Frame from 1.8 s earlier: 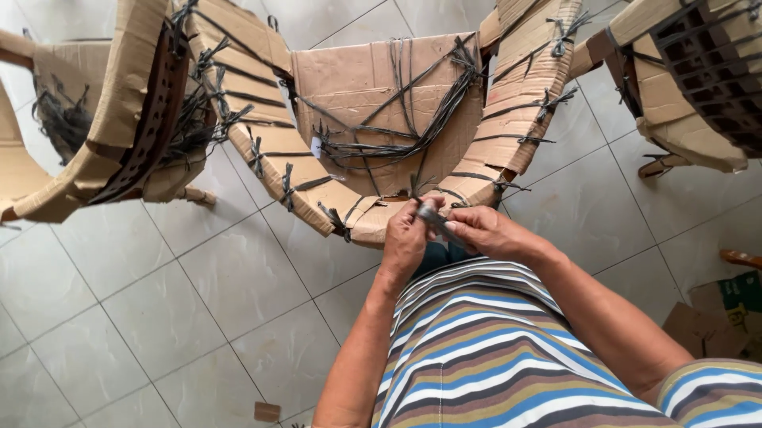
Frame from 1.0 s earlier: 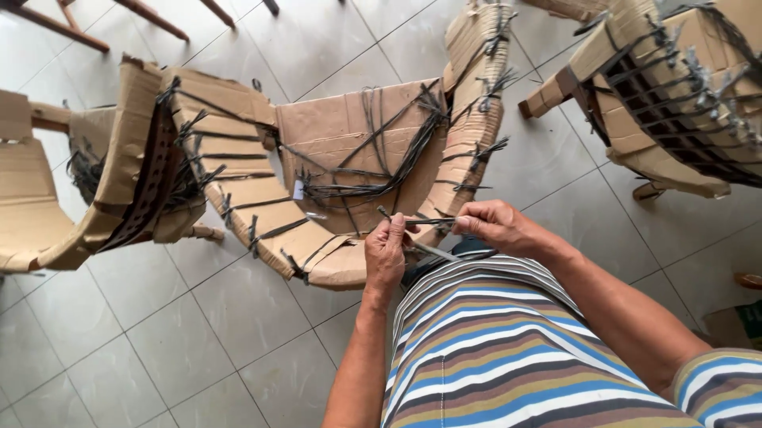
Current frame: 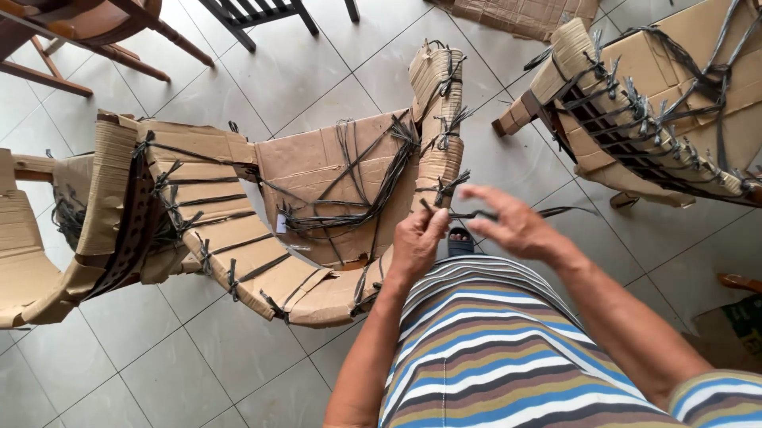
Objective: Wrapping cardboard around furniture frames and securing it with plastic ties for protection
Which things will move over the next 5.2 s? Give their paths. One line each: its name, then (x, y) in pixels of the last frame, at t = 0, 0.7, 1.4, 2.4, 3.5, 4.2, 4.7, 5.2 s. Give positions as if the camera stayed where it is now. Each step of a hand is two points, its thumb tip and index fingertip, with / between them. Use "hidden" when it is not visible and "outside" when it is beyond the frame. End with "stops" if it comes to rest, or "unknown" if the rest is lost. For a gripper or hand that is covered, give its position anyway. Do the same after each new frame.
dark plastic tie string: (476, 215) (505, 208) (479, 128) (476, 141) (473, 99) (453, 81) (449, 75) (453, 94)
left hand: (447, 211)/(448, 223) (389, 219)/(395, 226) (428, 138)/(428, 143) (436, 150)/(436, 154) (394, 86)/(398, 88) (456, 86)/(461, 74) (458, 80)/(459, 80) (444, 86)/(444, 92)
right hand: (470, 227)/(460, 192) (542, 160)/(535, 161) (490, 133)/(486, 138) (441, 128)/(431, 132) (486, 109)/(486, 122) (452, 71)/(459, 79) (458, 64)/(446, 67) (464, 85)/(464, 86)

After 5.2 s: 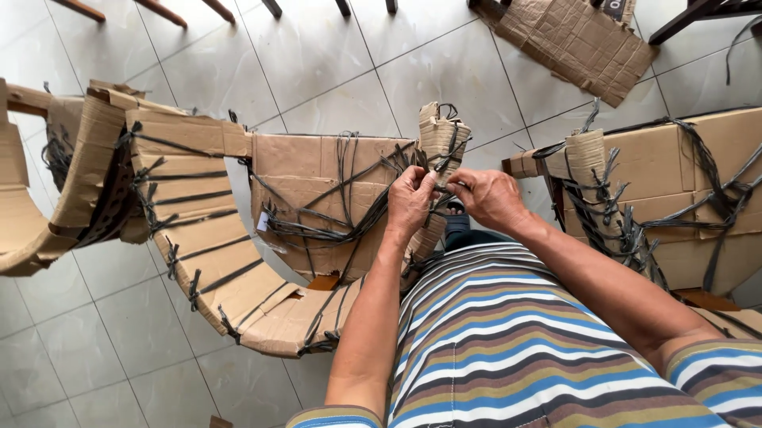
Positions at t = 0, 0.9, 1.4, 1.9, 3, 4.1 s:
dark plastic tie string: (439, 187) (428, 199) (434, 189) (436, 189) (436, 186) (444, 187)
left hand: (435, 172)/(434, 177) (417, 170)/(419, 169) (447, 196)/(440, 188) (442, 192)/(438, 208) (390, 177)/(401, 188) (410, 175)/(412, 189)
right hand: (450, 186)/(451, 185) (436, 196)/(441, 201) (440, 186)/(436, 189) (442, 184)/(437, 185) (477, 181)/(475, 187) (488, 177)/(485, 186)

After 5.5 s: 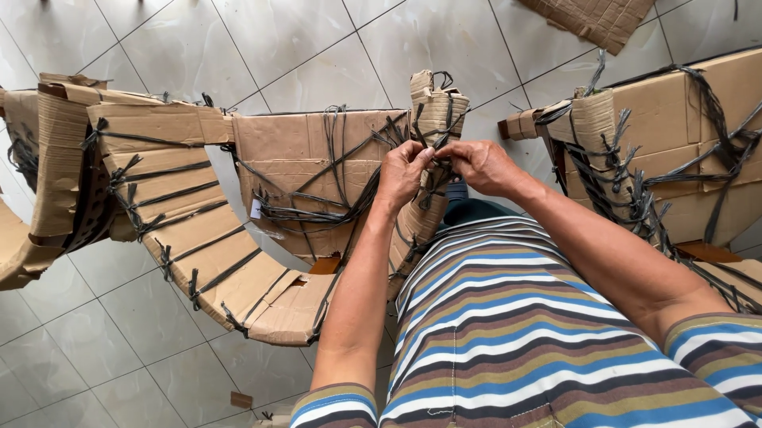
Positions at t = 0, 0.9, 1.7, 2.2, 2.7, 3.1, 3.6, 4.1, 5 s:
left hand: (434, 151)/(435, 154) (419, 142)/(424, 138) (428, 156)/(424, 157) (431, 165)/(432, 156) (429, 162)/(430, 159) (427, 167)/(426, 167) (420, 173)/(420, 170) (402, 195)/(405, 194) (280, 314)/(275, 311)
right hand: (448, 156)/(436, 156) (434, 159)/(429, 155) (437, 158)/(436, 160) (438, 157)/(435, 160) (438, 155)/(437, 154) (466, 153)/(471, 159) (472, 155)/(478, 163) (496, 168)/(498, 176) (487, 250)/(492, 247)

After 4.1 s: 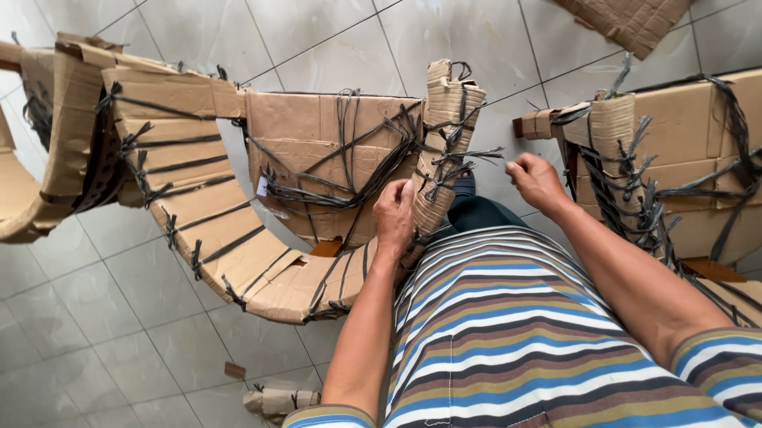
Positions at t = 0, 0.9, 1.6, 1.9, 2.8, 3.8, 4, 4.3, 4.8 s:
dark plastic tie string: hidden hidden hidden hidden (344, 208) (302, 222) (269, 215) (297, 273) (325, 312)
left hand: (409, 184)/(412, 184) (278, 292)/(273, 289) (267, 294)/(243, 305) (267, 294)/(244, 308) (260, 294)/(238, 310) (265, 295)/(244, 307) (268, 293)/(247, 302) (267, 321)/(256, 313) (240, 291)/(253, 298)
right hand: (506, 166)/(508, 174) (489, 247)/(495, 245) (373, 294)/(378, 303) (332, 240)/(337, 240) (350, 215)/(349, 212) (305, 216)/(307, 211) (297, 219)/(297, 217) (310, 279)/(307, 273) (383, 310)/(384, 306)

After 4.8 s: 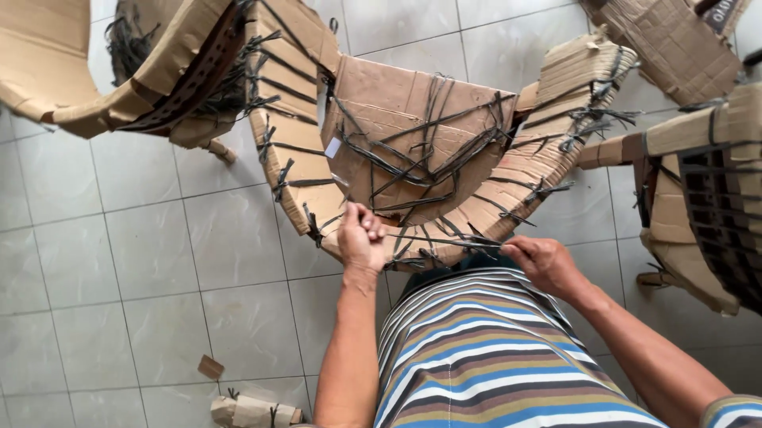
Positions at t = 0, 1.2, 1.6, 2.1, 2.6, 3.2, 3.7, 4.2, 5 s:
dark plastic tie string: (438, 240) (469, 246) (464, 253) (464, 260) (438, 254) (425, 247) (547, 225) (459, 244) (443, 246)
left hand: (347, 203)/(363, 210) (321, 210)/(326, 208) (310, 210)/(313, 217) (289, 220)/(307, 227) (427, 234)/(426, 234) (391, 218)/(391, 223) (432, 192)/(438, 200) (464, 205)/(463, 206) (440, 191)/(446, 193)
right hand: (506, 248)/(502, 247) (606, 271)/(599, 285) (600, 274)/(596, 290) (612, 273)/(613, 293) (456, 256)/(461, 209) (455, 261)/(449, 262) (594, 267)/(584, 267) (519, 228)/(521, 235) (498, 255)/(498, 250)

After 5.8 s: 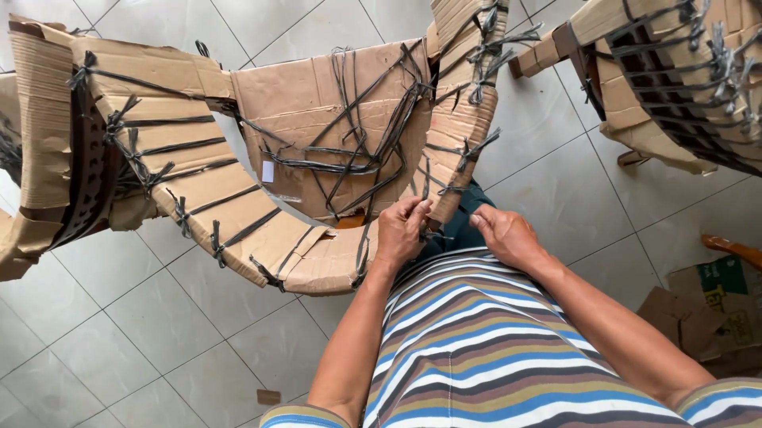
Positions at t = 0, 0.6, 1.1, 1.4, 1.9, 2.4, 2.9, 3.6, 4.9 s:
dark plastic tie string: (429, 212) (444, 217) (451, 212) (456, 205) (457, 199) (447, 203) (445, 195) (439, 202) (437, 209)
left hand: (435, 200)/(436, 209) (450, 218)/(458, 217) (453, 213)/(455, 216) (449, 204)/(451, 205) (445, 200)/(444, 206) (450, 201)/(450, 210) (446, 197)/(441, 212) (440, 183)/(438, 197) (423, 213)/(411, 217)
right hand: (474, 219)/(474, 224) (450, 216)/(454, 221) (463, 211)/(466, 216) (471, 203)/(471, 214) (482, 205)/(477, 196) (450, 217)/(455, 209) (460, 208)/(452, 201) (446, 217)/(447, 217) (462, 208)/(459, 213)

